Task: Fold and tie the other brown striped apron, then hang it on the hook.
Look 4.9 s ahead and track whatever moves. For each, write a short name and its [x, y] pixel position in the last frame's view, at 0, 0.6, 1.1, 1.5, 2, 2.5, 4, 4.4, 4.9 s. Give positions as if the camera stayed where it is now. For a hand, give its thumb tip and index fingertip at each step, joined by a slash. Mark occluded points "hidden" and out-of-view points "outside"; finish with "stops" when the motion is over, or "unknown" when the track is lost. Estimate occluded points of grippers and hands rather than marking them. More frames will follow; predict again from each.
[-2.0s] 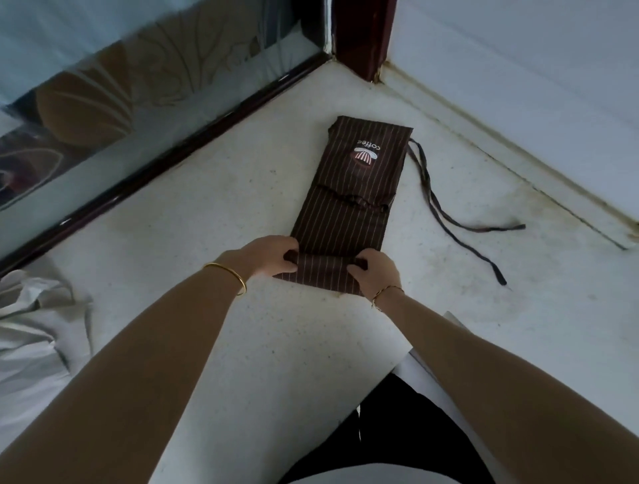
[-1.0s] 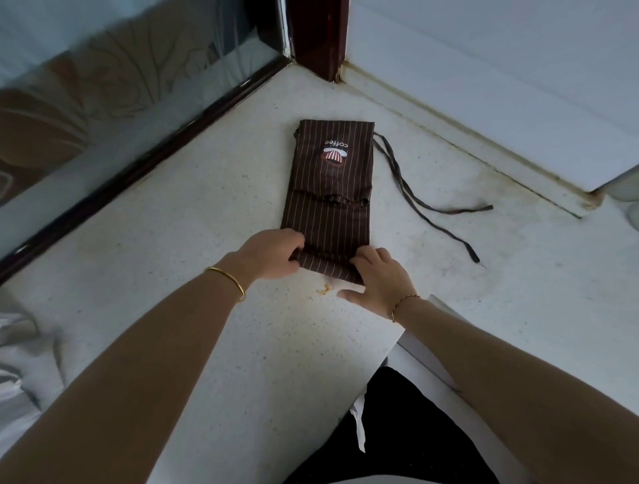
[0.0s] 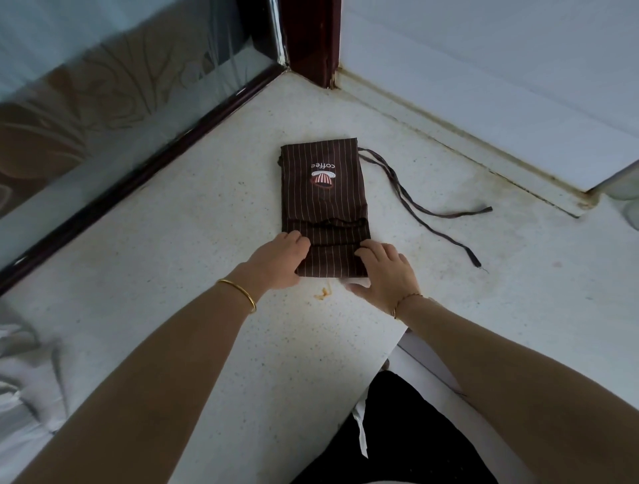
brown striped apron: [324, 208] [318, 219] [318, 215] [317, 219] [318, 225] [317, 227] [326, 221] [316, 192] [309, 154]
left hand: [298, 268]/[305, 250] [295, 249]/[281, 235] [301, 265]/[308, 241] [296, 248]/[291, 241] [308, 266]/[303, 238] [293, 253]/[298, 232] [321, 210]/[311, 208] [267, 115]/[271, 122] [247, 131]/[261, 155]
right hand: [349, 281]/[357, 254] [361, 244]/[371, 235] [354, 270]/[355, 242] [356, 243]/[364, 232] [351, 232]/[369, 224] [356, 250]/[356, 232] [319, 201]/[322, 190] [308, 174]/[295, 155] [304, 126]/[293, 111]

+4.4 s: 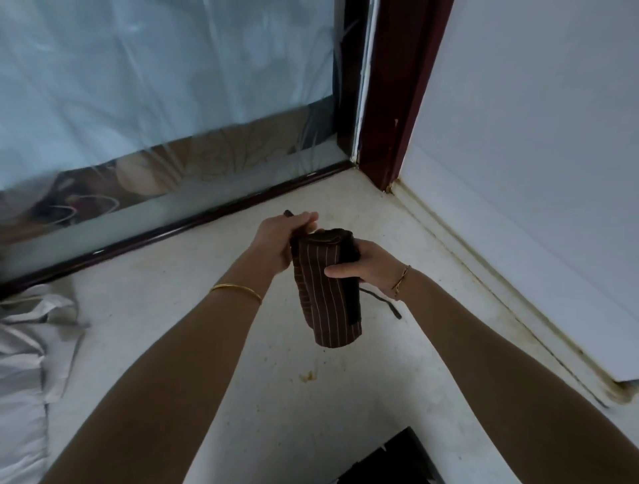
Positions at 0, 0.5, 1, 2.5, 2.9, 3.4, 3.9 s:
brown striped apron: [327, 287] [333, 254] [327, 253] [301, 282] [317, 283] [320, 254] [297, 306]
left hand: [310, 216]/[313, 220] [292, 222]/[296, 242] [292, 247]/[305, 246] [301, 275]/[301, 258] [303, 263]/[300, 237] [320, 281]/[311, 252] [284, 279]/[277, 294]
right hand: [324, 273]/[320, 253] [334, 234]/[332, 219] [330, 228]/[330, 212] [296, 238]/[308, 238] [309, 239]/[318, 248] [348, 247]/[346, 251] [309, 284]/[321, 296]

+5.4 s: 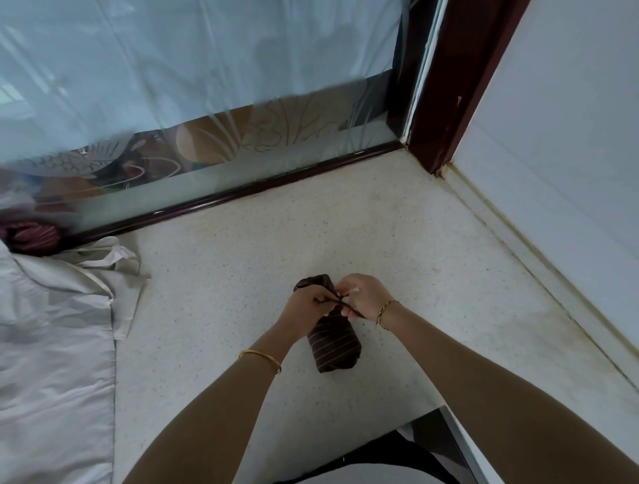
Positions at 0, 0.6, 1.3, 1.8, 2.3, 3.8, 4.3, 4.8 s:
left hand: [331, 302]/[337, 303] [330, 307]/[330, 306] [325, 304]/[332, 298] [326, 327]/[336, 306] [330, 295]/[326, 295] [328, 306]/[333, 301] [326, 304]/[330, 304] [326, 305]/[323, 302]
right hand: [350, 293]/[336, 295] [336, 309]/[340, 308] [342, 298]/[331, 301] [333, 302]/[326, 304] [338, 293]/[337, 299] [339, 290]/[345, 302] [342, 297]/[327, 291] [334, 310]/[337, 310]

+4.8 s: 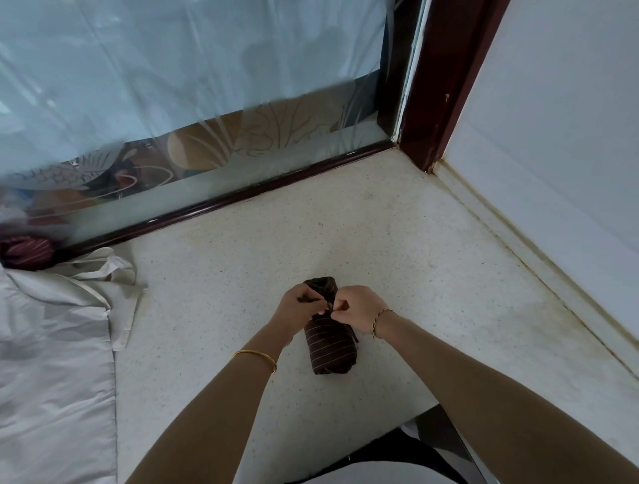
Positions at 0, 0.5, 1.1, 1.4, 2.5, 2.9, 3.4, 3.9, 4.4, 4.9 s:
brown striped apron: [329, 327] [332, 325] [333, 325] [332, 327] [330, 327] [330, 329] [330, 326] [344, 314] [425, 201] outside
left hand: [324, 306]/[322, 303] [324, 305]/[330, 301] [327, 305]/[330, 299] [324, 311]/[326, 304] [325, 298]/[327, 298] [329, 308]/[327, 300] [314, 315]/[312, 313] [337, 308]/[339, 295] [454, 160]/[444, 158] outside
right hand: [332, 311]/[335, 311] [333, 309]/[335, 310] [339, 303]/[345, 305] [337, 304]/[326, 296] [337, 301]/[331, 306] [340, 310]/[336, 309] [348, 303]/[351, 304] [358, 292]/[355, 290] [461, 152]/[460, 149] outside

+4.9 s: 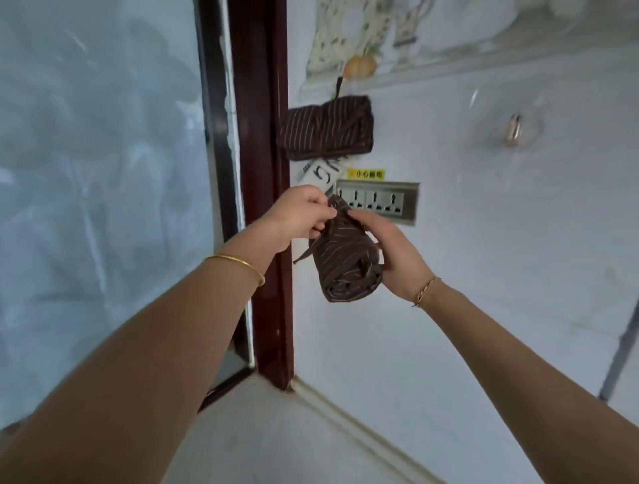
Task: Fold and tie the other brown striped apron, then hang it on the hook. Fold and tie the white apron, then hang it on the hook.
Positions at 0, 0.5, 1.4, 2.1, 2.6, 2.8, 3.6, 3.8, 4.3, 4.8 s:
brown striped apron: [345, 251] [381, 192] [522, 148] [512, 159] [508, 177] [508, 177] hidden hidden hidden hidden
left hand: [334, 213]/[329, 213] [366, 147]/[366, 146] [495, 109]/[512, 110] [500, 123]/[511, 118] [440, 175]/[441, 161] [364, 247]/[372, 235] unknown
right hand: [360, 256]/[348, 214] [357, 216]/[407, 143] [562, 116]/[592, 107] [563, 117]/[582, 118] [487, 204]/[525, 202] [389, 259]/[408, 249] outside outside outside outside

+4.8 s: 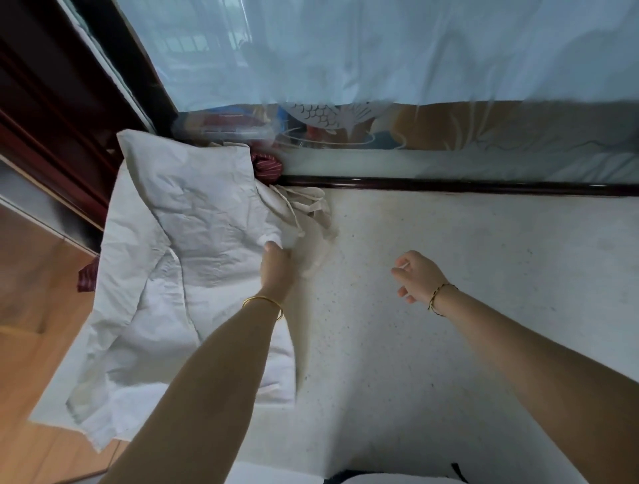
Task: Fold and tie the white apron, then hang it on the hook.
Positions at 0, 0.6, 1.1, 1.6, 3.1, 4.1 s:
white apron: [190, 279] [263, 292] [290, 288] [548, 313] [608, 259] outside
left hand: [286, 251]/[282, 254] [375, 275]/[362, 259] [405, 332]/[414, 296] [428, 306]/[417, 291] [435, 285]/[425, 250] [420, 266]/[418, 270]
right hand: [395, 267]/[396, 263] [465, 260]/[457, 229] [407, 357]/[400, 345] [497, 321]/[494, 308] [505, 302]/[514, 266] [550, 362]/[557, 314]

